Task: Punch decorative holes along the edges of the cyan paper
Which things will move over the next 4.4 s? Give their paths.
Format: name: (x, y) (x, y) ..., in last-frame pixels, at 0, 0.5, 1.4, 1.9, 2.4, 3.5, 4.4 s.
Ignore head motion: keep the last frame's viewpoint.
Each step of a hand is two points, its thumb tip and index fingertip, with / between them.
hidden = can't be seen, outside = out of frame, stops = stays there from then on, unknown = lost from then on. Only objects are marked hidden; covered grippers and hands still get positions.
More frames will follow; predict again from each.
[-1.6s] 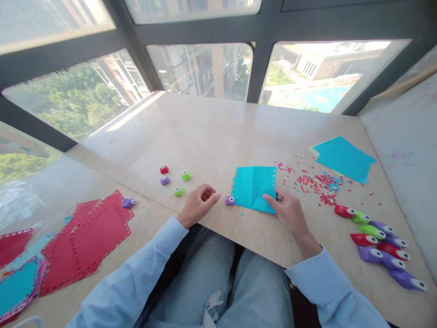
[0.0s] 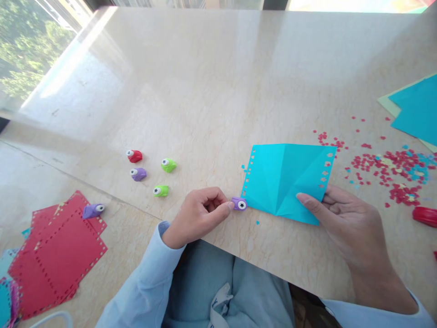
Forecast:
creased cyan paper with punched edges: (288, 181) (286, 181) (280, 183) (279, 182) (282, 182) (276, 185) (275, 185)
small purple craft punch: (238, 204) (239, 204) (241, 204) (241, 204) (236, 199) (217, 188) (181, 169)
left hand: (234, 205)/(225, 214) (239, 206)/(225, 214) (249, 203)/(219, 209) (250, 204)/(222, 206) (244, 198)/(217, 194) (229, 198)/(218, 188) (192, 181)/(181, 165)
right hand: (299, 196)/(300, 191) (299, 197)/(299, 194) (296, 198)/(292, 192) (296, 198)/(291, 190) (299, 198)/(296, 194) (322, 193)/(311, 179) (357, 221)/(336, 202)

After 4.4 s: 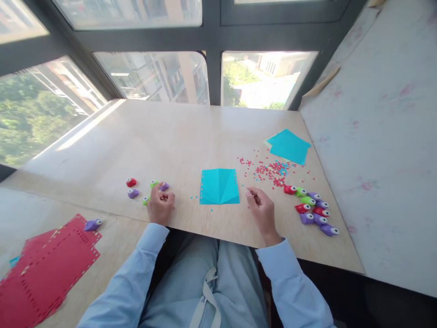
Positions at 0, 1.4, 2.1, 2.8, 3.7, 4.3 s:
small purple craft punch: (307, 219) (248, 185) (254, 177) (257, 182) (243, 187) (241, 188)
left hand: (171, 192)/(164, 183) (190, 201)/(191, 194) (231, 178)/(232, 168) (230, 179)/(233, 172) (226, 170)/(228, 168) (227, 170)/(228, 168)
right hand: (250, 193)/(247, 190) (245, 188)/(244, 180) (250, 180)/(252, 172) (253, 179)/(253, 181) (236, 192)/(239, 183) (234, 191)/(238, 185)

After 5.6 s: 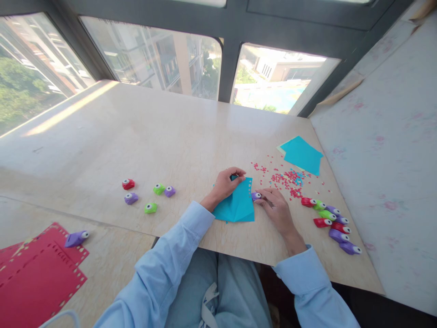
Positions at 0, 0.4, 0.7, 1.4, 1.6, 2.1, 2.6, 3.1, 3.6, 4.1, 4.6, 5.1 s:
left hand: (243, 177)/(245, 175) (243, 178)/(245, 175) (243, 178)/(244, 176) (243, 180)/(245, 180) (243, 180)/(245, 180) (244, 175)/(246, 174) (243, 199)/(246, 189) stops
right hand: (257, 198)/(254, 190) (256, 200)/(253, 191) (253, 204)/(252, 194) (251, 205)/(252, 194) (251, 205)/(251, 196) (256, 200)/(257, 191) (258, 196)/(255, 193) (257, 198)/(253, 197) (258, 197)/(253, 196) (254, 199)/(252, 197) (255, 194)/(259, 199) (249, 198)/(261, 205)

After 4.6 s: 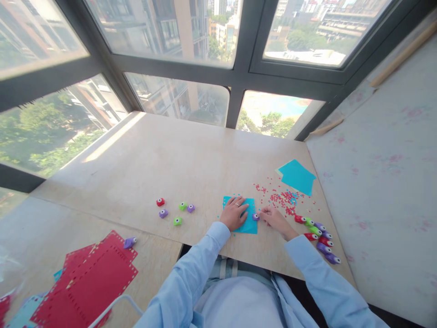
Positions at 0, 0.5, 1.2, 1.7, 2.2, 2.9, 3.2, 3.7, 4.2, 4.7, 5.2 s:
small purple craft punch: (256, 217) (256, 216) (256, 216) hidden hidden (268, 215) (283, 220) (271, 218) (264, 221) (268, 218) (268, 217)
left hand: (248, 213)/(250, 206) (247, 213)/(249, 207) (247, 213)/(249, 207) (246, 213)/(249, 209) (245, 211)/(248, 208) (243, 212)/(247, 208) (243, 212)/(247, 209) (237, 205)/(241, 202) (235, 208)/(239, 207) stops

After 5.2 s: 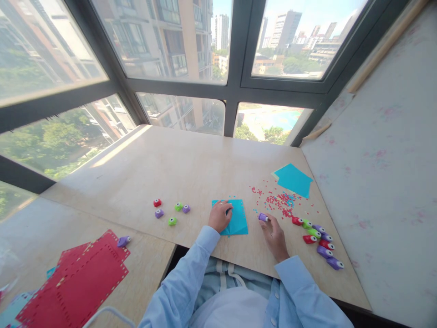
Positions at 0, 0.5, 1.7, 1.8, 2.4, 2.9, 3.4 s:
small purple craft punch: (263, 217) (262, 223) (261, 222) (259, 221) (169, 208) (156, 230) (155, 227)
left hand: (230, 210)/(235, 209) (258, 231)/(259, 216) (262, 227)/(261, 221) (260, 226)/(259, 220) (173, 209)/(166, 204) (160, 230)/(158, 220) (236, 224)/(239, 216)
right hand: (262, 222)/(263, 215) (261, 227)/(258, 220) (265, 226)/(257, 219) (264, 226)/(257, 219) (262, 227)/(259, 224) stops

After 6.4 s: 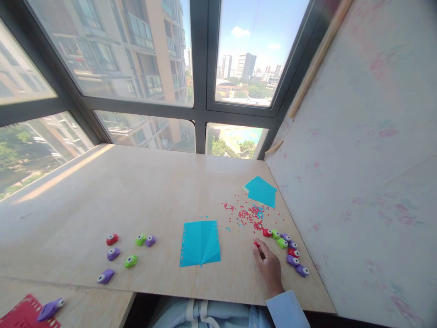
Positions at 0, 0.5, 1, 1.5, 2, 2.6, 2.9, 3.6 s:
small red craft punch: (257, 245) (257, 245) (258, 244) (258, 242) (240, 240) (242, 241) (246, 246) (246, 247)
right hand: (256, 247)/(254, 241) (255, 246)/(253, 241) (259, 245)/(260, 240) (256, 244)/(260, 239) (242, 244)/(244, 237) (250, 245)/(247, 236) (253, 244)/(245, 237) (251, 242)/(244, 240)

